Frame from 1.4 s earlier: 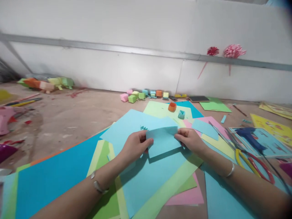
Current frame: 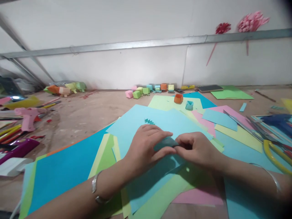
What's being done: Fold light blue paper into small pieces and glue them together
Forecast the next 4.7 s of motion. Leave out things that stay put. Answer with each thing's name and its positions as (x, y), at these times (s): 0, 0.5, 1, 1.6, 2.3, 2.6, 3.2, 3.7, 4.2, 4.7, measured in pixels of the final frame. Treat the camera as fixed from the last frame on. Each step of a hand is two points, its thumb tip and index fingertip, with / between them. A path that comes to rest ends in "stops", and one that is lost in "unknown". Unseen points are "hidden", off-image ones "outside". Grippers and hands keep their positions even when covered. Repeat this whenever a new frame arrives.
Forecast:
light blue folded paper: (167, 145) (163, 154) (163, 150) (163, 142) (170, 135) (170, 135) (172, 134) (170, 135) (170, 141) (168, 143)
left hand: (175, 148)/(171, 137) (163, 135)/(160, 138) (162, 137)/(160, 139) (160, 138)/(166, 134) (158, 136)/(160, 138) (158, 135)/(163, 134) (159, 134)/(162, 133) (158, 133)/(157, 135) (158, 138)/(154, 139) (156, 140)/(161, 142)
right hand: (175, 147)/(185, 154) (176, 139)/(179, 148) (185, 133)/(176, 138) (179, 134)/(184, 142) (181, 130)/(179, 126) (182, 128)/(181, 132) (184, 128)/(182, 131) (185, 130)/(182, 134) (184, 131)/(182, 137) (183, 135)/(182, 140)

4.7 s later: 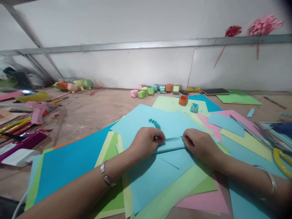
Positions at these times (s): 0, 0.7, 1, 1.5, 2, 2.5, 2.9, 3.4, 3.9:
light blue folded paper: (172, 145) (174, 144) (176, 144) (178, 142) (178, 141) (178, 142) (173, 142) (170, 144) (178, 142)
left hand: (160, 141)/(165, 143) (159, 141)/(168, 145) (162, 141)/(168, 148) (163, 144)/(186, 143) (164, 148)/(183, 144) (169, 148)/(184, 144) (162, 161)/(165, 161) (145, 156)/(153, 160) (174, 135)/(171, 139)
right hand: (187, 137)/(187, 142) (188, 137)/(187, 142) (189, 139)/(191, 145) (196, 141)/(190, 148) (189, 141)/(186, 142) (186, 138)/(187, 141) (185, 138)/(189, 141) (186, 138)/(189, 142) (181, 147)/(187, 141)

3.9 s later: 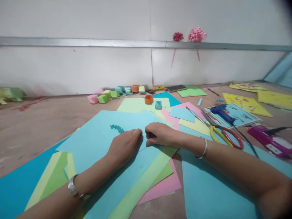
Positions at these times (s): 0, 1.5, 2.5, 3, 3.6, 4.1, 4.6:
light blue folded paper: (143, 141) (140, 135) (126, 140) (136, 155) (143, 144) (142, 139) (143, 139)
slim metal craft knife: (196, 116) (153, 128) (169, 118) (154, 130) (164, 120) (164, 125) (163, 133)
left hand: (138, 136)/(137, 140) (132, 132)/(137, 130) (133, 136)/(135, 141) (144, 137)/(145, 142) (142, 142)/(141, 141) (141, 146)/(135, 142) (141, 144)/(141, 132)
right hand: (146, 145)/(150, 138) (161, 128)/(153, 126) (164, 121)/(160, 120) (152, 144)/(156, 148) (158, 132)/(162, 137) (168, 125)/(164, 127) (167, 130)/(163, 134)

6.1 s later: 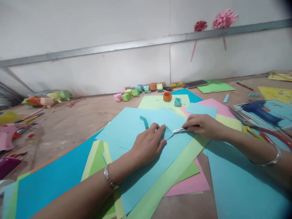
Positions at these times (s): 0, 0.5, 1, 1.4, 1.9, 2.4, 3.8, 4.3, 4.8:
light blue folded paper: (166, 134) (165, 135) (165, 138) (165, 139) (166, 139) (166, 140) (165, 138) (166, 138) (163, 140)
slim metal craft knife: (183, 130) (183, 130) (178, 132) (179, 133) (176, 135) (176, 137) (176, 136) (175, 138) (172, 137)
left hand: (163, 139)/(164, 126) (163, 139)/(168, 127) (164, 137)/(171, 132) (163, 138)/(170, 133) (164, 137)/(170, 133) (164, 138)/(171, 134) (164, 137)/(168, 134) stops
right hand: (188, 127)/(183, 130) (186, 128)/(181, 132) (181, 131)/(175, 135) (182, 134)/(177, 138) (179, 134)/(174, 138) (180, 136)/(174, 140) (182, 135)/(175, 139) (181, 138)/(174, 141) (177, 136)/(171, 141)

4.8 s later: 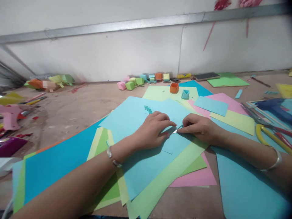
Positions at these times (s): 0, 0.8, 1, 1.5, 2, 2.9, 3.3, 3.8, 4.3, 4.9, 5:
light blue folded paper: (169, 132) (167, 133) (167, 134) (170, 135) (171, 134) (176, 126) (177, 120) (177, 116) (178, 113) stops
slim metal craft knife: (180, 129) (180, 131) (182, 132) (183, 132) (178, 140) (232, 114) stops
left hand: (169, 132)/(175, 128) (161, 144)/(169, 134) (164, 145)/(171, 134) (170, 143)/(177, 133) (171, 144)/(176, 135) (168, 140)/(177, 134) (169, 121)/(169, 112) (161, 109)/(161, 114) (160, 110)/(161, 107) (169, 117)/(158, 108) (172, 121)/(160, 112)
right hand: (185, 129)/(177, 133) (185, 132)/(176, 136) (189, 130)/(178, 134) (187, 132)/(179, 136) (183, 141)/(175, 144) (188, 118)/(183, 115) (192, 115)/(194, 117) (193, 116)/(196, 114) (193, 112)/(197, 113) (192, 114)/(192, 113) (191, 115)/(191, 113)

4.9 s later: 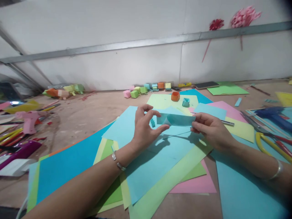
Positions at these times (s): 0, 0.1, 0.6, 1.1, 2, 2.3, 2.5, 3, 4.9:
light blue folded paper: (177, 120) (176, 120) (177, 118) (175, 121) (166, 118) (164, 118) (163, 118) (162, 116) (166, 127)
light blue paper strip: hidden hidden hidden hidden (209, 132) (206, 129) (204, 129) (204, 118) (200, 109)
left hand: (170, 124)/(160, 116) (172, 128)/(162, 119) (178, 143)/(173, 122) (165, 127)/(171, 126) (152, 117)/(151, 107) (149, 119)/(148, 111) (147, 117)/(145, 117) (156, 109)/(156, 119) (157, 119)/(158, 119)
right hand: (191, 122)/(191, 120) (190, 123)/(191, 121) (191, 122)/(191, 122) (189, 125)/(181, 111) (196, 130)/(194, 125) (194, 133)/(192, 126) (195, 132)/(192, 127) (194, 123)/(193, 124) unknown

